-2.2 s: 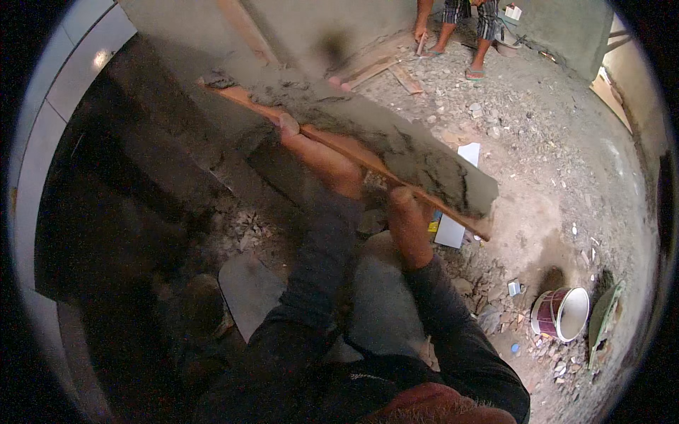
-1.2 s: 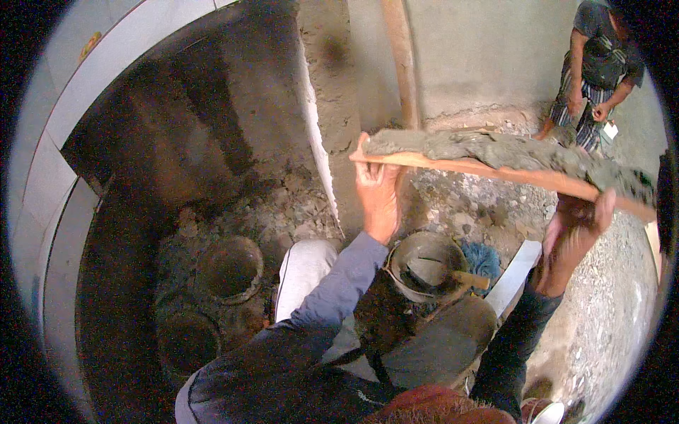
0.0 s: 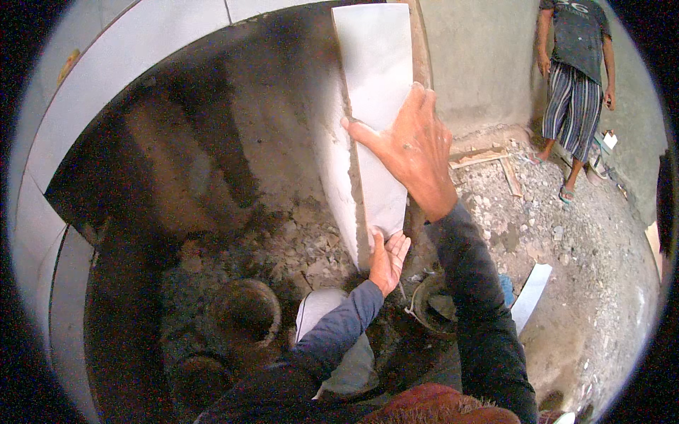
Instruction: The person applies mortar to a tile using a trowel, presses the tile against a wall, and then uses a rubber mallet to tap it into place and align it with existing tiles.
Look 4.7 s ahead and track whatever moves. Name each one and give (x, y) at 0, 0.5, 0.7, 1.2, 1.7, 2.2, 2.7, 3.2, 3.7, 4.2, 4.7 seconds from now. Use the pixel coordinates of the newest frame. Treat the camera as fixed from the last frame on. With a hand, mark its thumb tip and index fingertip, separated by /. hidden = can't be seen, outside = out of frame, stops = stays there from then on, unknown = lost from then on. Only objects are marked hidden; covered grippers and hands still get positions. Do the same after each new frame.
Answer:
long white tile with mortar on its back: (379, 111) (377, 107) (375, 112) (380, 148) (379, 115) (382, 134) (368, 122) (378, 122) (372, 137) (371, 138) (365, 163)
right hand: (351, 125)/(411, 96) (347, 117)/(416, 90) (350, 116)/(415, 90) (394, 73)/(425, 27) (347, 95)/(377, 41) (340, 93)/(371, 38) (366, 75)/(401, 18) (376, 31)/outside (346, 90)/(380, 38) (326, 112)/(357, 57) (314, 99)/(354, 35)

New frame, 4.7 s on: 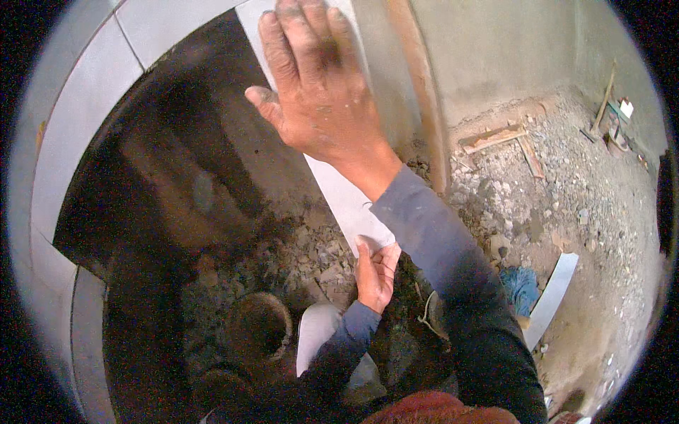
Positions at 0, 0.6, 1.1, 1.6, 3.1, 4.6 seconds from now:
long white tile with mortar on its back: (334, 170) (252, 17) stops
left hand: (362, 243)/(378, 238) (352, 227)/(365, 224) (279, 195)/(317, 204) (301, 201)/(328, 214) (333, 199)/(349, 205) (348, 196)/(343, 198)
right hand: (248, 107)/(275, 22) (551, 249)/(555, 245) (500, 373)/(502, 374) (494, 364)/(495, 367) unknown

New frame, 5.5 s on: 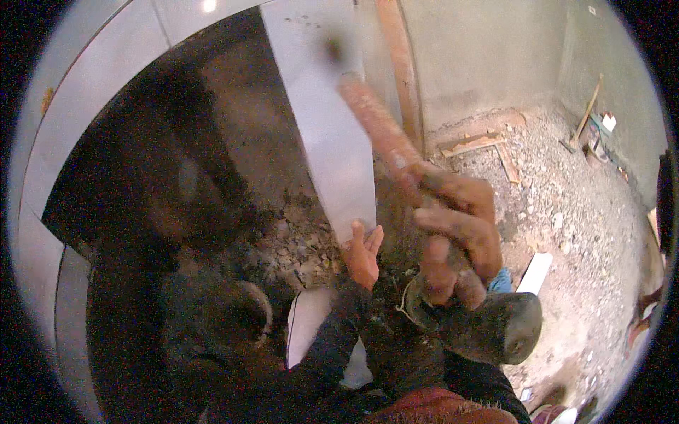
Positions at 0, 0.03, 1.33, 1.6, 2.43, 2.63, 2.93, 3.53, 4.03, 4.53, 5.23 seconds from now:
rubber mallet with wooden handle: (437, 228) (435, 227) (440, 232) (440, 233) (423, 222) (419, 229) (420, 201) (502, 241) (344, 159) (352, 154) (497, 239)
left hand: (357, 225)/(361, 224) (356, 226)/(360, 224) (344, 231)/(350, 234) (344, 231)/(350, 234) (353, 223)/(361, 223) (347, 225)/(355, 226) (353, 225)/(359, 225) (352, 225)/(359, 226) (350, 234)/(357, 240) (333, 172)/(313, 143) (343, 129)/(310, 94)
right hand: (430, 232)/(427, 207) (426, 234)/(423, 211) (379, 246)/(384, 227) (376, 245)/(382, 227) (384, 208)/(387, 195) (386, 220)/(384, 206) (391, 188)/(384, 165) (423, 198)/(413, 182) (329, 166)/(337, 152) (330, 166)/(336, 145) (496, 257)/(500, 248)

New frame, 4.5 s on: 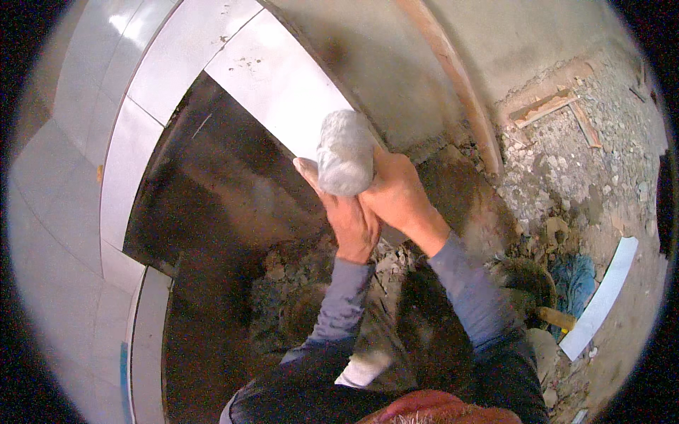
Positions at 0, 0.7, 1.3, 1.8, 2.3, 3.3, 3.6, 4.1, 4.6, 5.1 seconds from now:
rubber mallet with wooden handle: (355, 164) (575, 236) (582, 277) stops
metal trowel with wooden handle: (546, 315) (546, 315) (546, 315) (558, 242) (553, 234) (442, 86) outside (415, 38) hidden (572, 149)
dark mortar bucket with handle: (522, 291) (522, 291) (506, 290) (547, 220) (546, 227) stops
left hand: (357, 180)/(324, 157) (358, 131)/(289, 116) (337, 129)/(261, 122) (347, 127)/(278, 117) (347, 136)/(269, 124) (343, 140)/(281, 138) (349, 143)/(285, 137) (353, 153)/(278, 138) (346, 144)/(267, 142) (356, 140)/(274, 134)
right hand: (352, 175)/(354, 151) (578, 244)/(582, 232) (530, 277)/(538, 264) (578, 220)/(573, 209) (566, 251)/(563, 235) (482, 162)/(484, 158) (406, 66)/(422, 60) (468, 101)/(470, 108) (340, 54)/(352, 57) (548, 168)/(548, 175)

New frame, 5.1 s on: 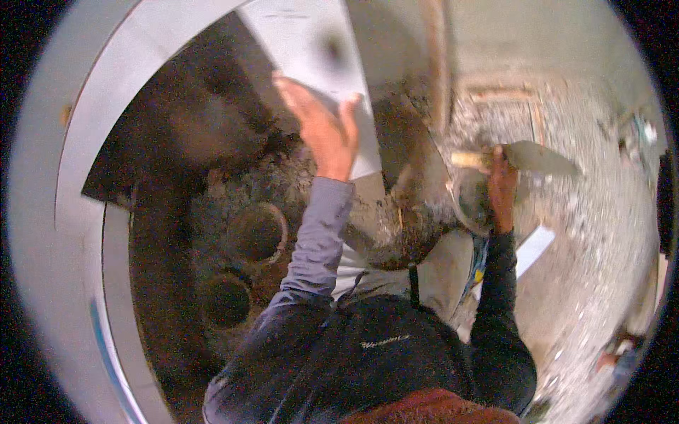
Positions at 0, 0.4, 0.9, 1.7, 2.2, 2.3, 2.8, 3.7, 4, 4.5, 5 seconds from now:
rubber mallet with wooden handle: (502, 237) (502, 237) (501, 238) (499, 240) (405, 212) (377, 222) (373, 181) (321, 78) (384, 173) (345, 119) (354, 176)
metal trowel with wooden handle: (517, 159) (498, 192) (482, 178) stops
left hand: (349, 99)/(279, 84) (326, 102)/(229, 102) (333, 91)/(230, 90) (336, 97)/(243, 86) (337, 96)/(244, 87) (344, 95)/(248, 84) (327, 99)/(252, 89) (332, 111)/(274, 92) (336, 109)/(257, 95) (326, 131)/(272, 109) (343, 137)/(297, 121)
right hand: (492, 154)/(489, 157) (483, 186)/(488, 179) (496, 196)/(503, 190) (493, 248)/(500, 239) (409, 238)/(414, 221) (389, 235)/(393, 218) (382, 203)/(390, 189) (337, 109)/(361, 97) (378, 172)/(395, 154) (355, 143)/(377, 133) (367, 156)/(379, 139)

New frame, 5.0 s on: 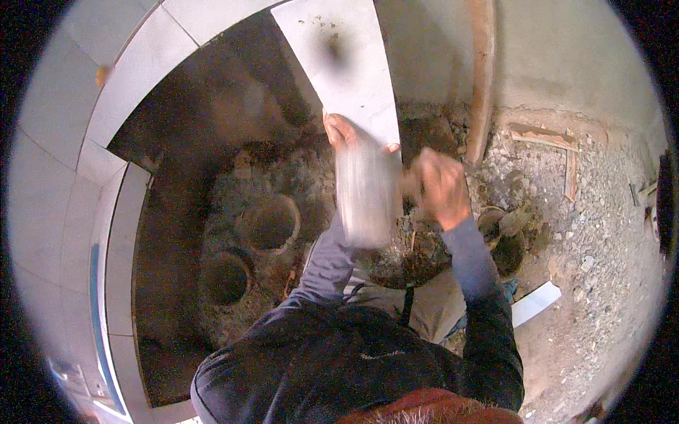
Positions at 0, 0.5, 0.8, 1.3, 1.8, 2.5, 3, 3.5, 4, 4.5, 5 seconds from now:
rubber mallet with wooden handle: (382, 191) (383, 147) (383, 220) (387, 146) (363, 124) (378, 126) (347, 181) (467, 244) (386, 258) (394, 275) (406, 260)
left hand: (388, 149)/(348, 122) (385, 149)/(346, 117) (392, 141)/(331, 111) (384, 155)/(346, 124) (385, 147)/(366, 124) (391, 150)/(353, 119) (382, 145)/(338, 119) (387, 147)/(329, 112) (367, 146)/(319, 110) stops
right hand: (403, 174)/(419, 162) (403, 166)/(420, 156) (412, 176)/(423, 167) (404, 153)/(417, 145) (400, 149)/(416, 145) (404, 140)/(420, 138) (389, 169)/(411, 152) (441, 225)/(449, 212) (372, 259)/(372, 246) (383, 259)/(385, 250) (387, 239)/(393, 235)

